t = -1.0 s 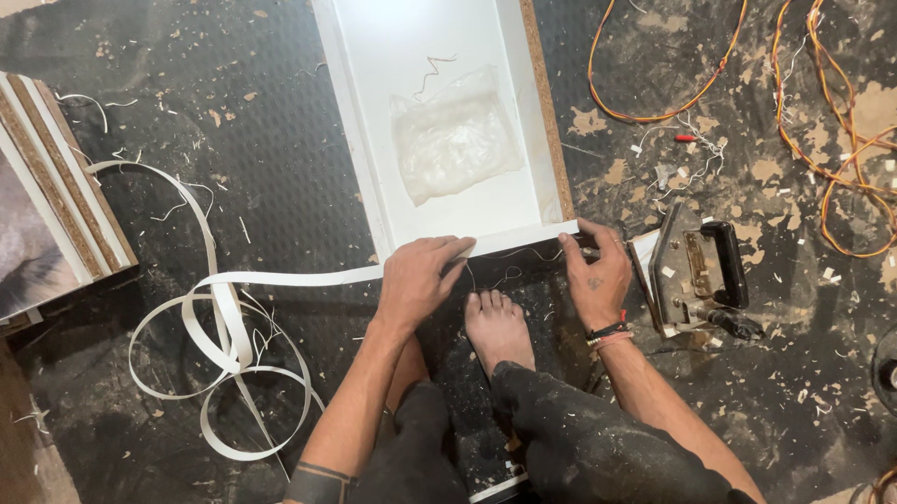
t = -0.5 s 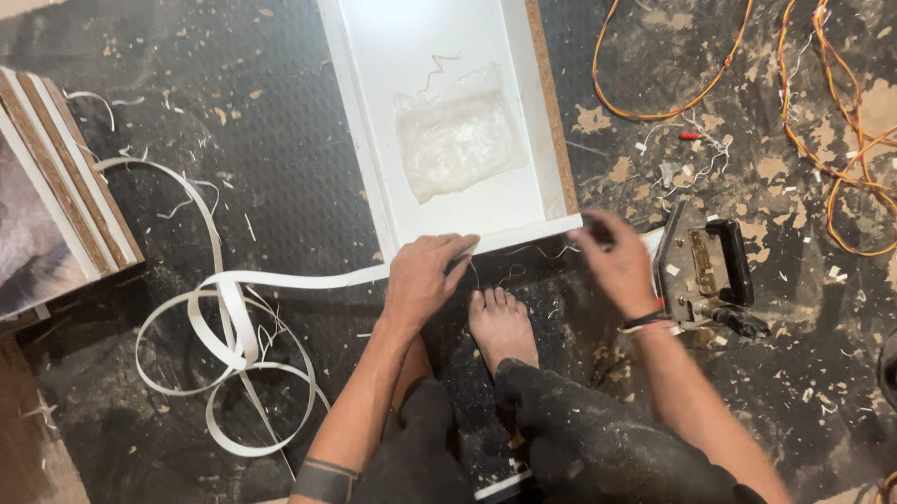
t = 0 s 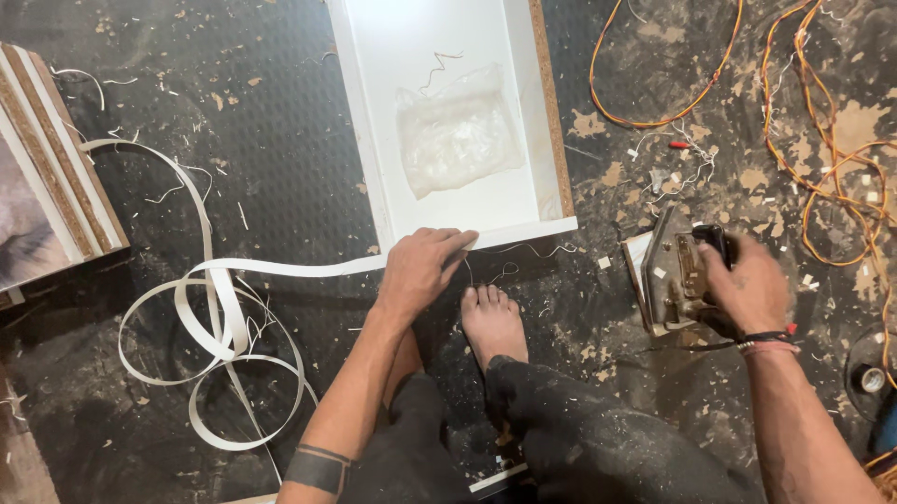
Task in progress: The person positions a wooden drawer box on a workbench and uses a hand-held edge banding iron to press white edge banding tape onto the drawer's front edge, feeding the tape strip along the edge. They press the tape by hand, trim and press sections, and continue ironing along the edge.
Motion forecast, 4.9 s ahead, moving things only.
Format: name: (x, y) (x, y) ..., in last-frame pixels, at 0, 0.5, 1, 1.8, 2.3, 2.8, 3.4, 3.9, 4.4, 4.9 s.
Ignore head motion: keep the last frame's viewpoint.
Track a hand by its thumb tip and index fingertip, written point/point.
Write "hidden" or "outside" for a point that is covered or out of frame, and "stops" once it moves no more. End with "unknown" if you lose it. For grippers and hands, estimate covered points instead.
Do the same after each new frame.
metal clothes iron with black handle: (690, 274) (690, 275) (667, 254) (539, 226) (460, 242) (593, 216) (474, 236) (417, 245) stops
left hand: (462, 255)/(471, 234) (464, 253)/(470, 234) (468, 249)/(473, 233) (468, 248)/(468, 232) (414, 259)/(413, 244) (419, 260)/(413, 242) (407, 257)/(402, 234) (379, 255)/(376, 248) (394, 250)/(384, 246) (395, 246)/(384, 243)
right hand: (704, 248)/(727, 237) (705, 238)/(709, 246) (681, 220)/(674, 215) (537, 188)/(561, 184) (439, 209)/(468, 204) (598, 185)/(625, 168) (462, 205)/(492, 195) (405, 215)/(438, 205) stops

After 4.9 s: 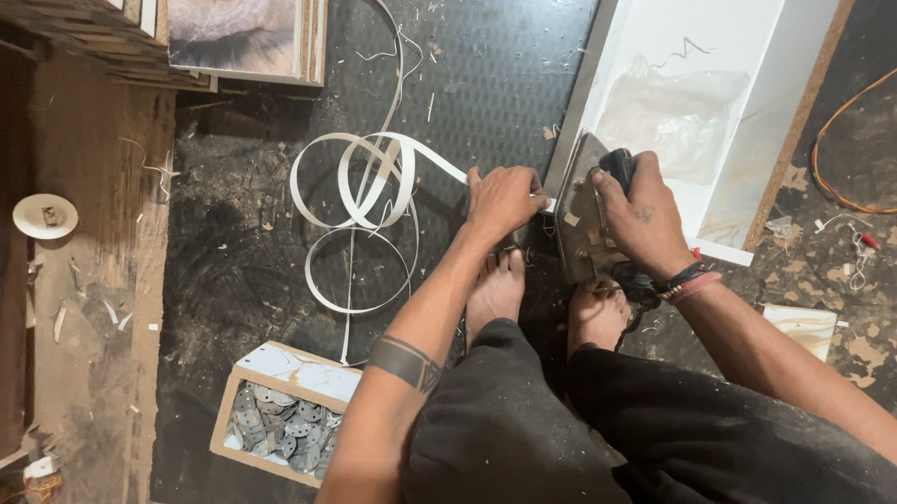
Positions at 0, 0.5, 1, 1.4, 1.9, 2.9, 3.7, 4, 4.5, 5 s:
metal clothes iron with black handle: (594, 209) (595, 207) (591, 207) (592, 207) (590, 207) (589, 206) (722, 255) (728, 256) (588, 217) (548, 191)
long coiled white edge banding tape: (378, 189) (374, 201) (402, 215) (399, 216) (394, 200) (419, 196) stops
left hand: (546, 202)/(534, 195) (558, 200)/(548, 203) (539, 197)/(531, 198) (540, 197)/(534, 196) (510, 210)/(513, 212) (515, 214)/(521, 190) (542, 214)/(544, 204) (545, 213)/(544, 200) (528, 190)/(536, 166) (618, 167)/(619, 176)
right hand: (599, 174)/(629, 181) (597, 172)/(630, 176) (595, 172)/(625, 179) (596, 174)/(625, 179) (596, 176)/(623, 184) (590, 175)/(622, 178) (744, 223)/(782, 227) (751, 226)/(782, 226) (579, 190)/(612, 185) (558, 196)/(553, 194)

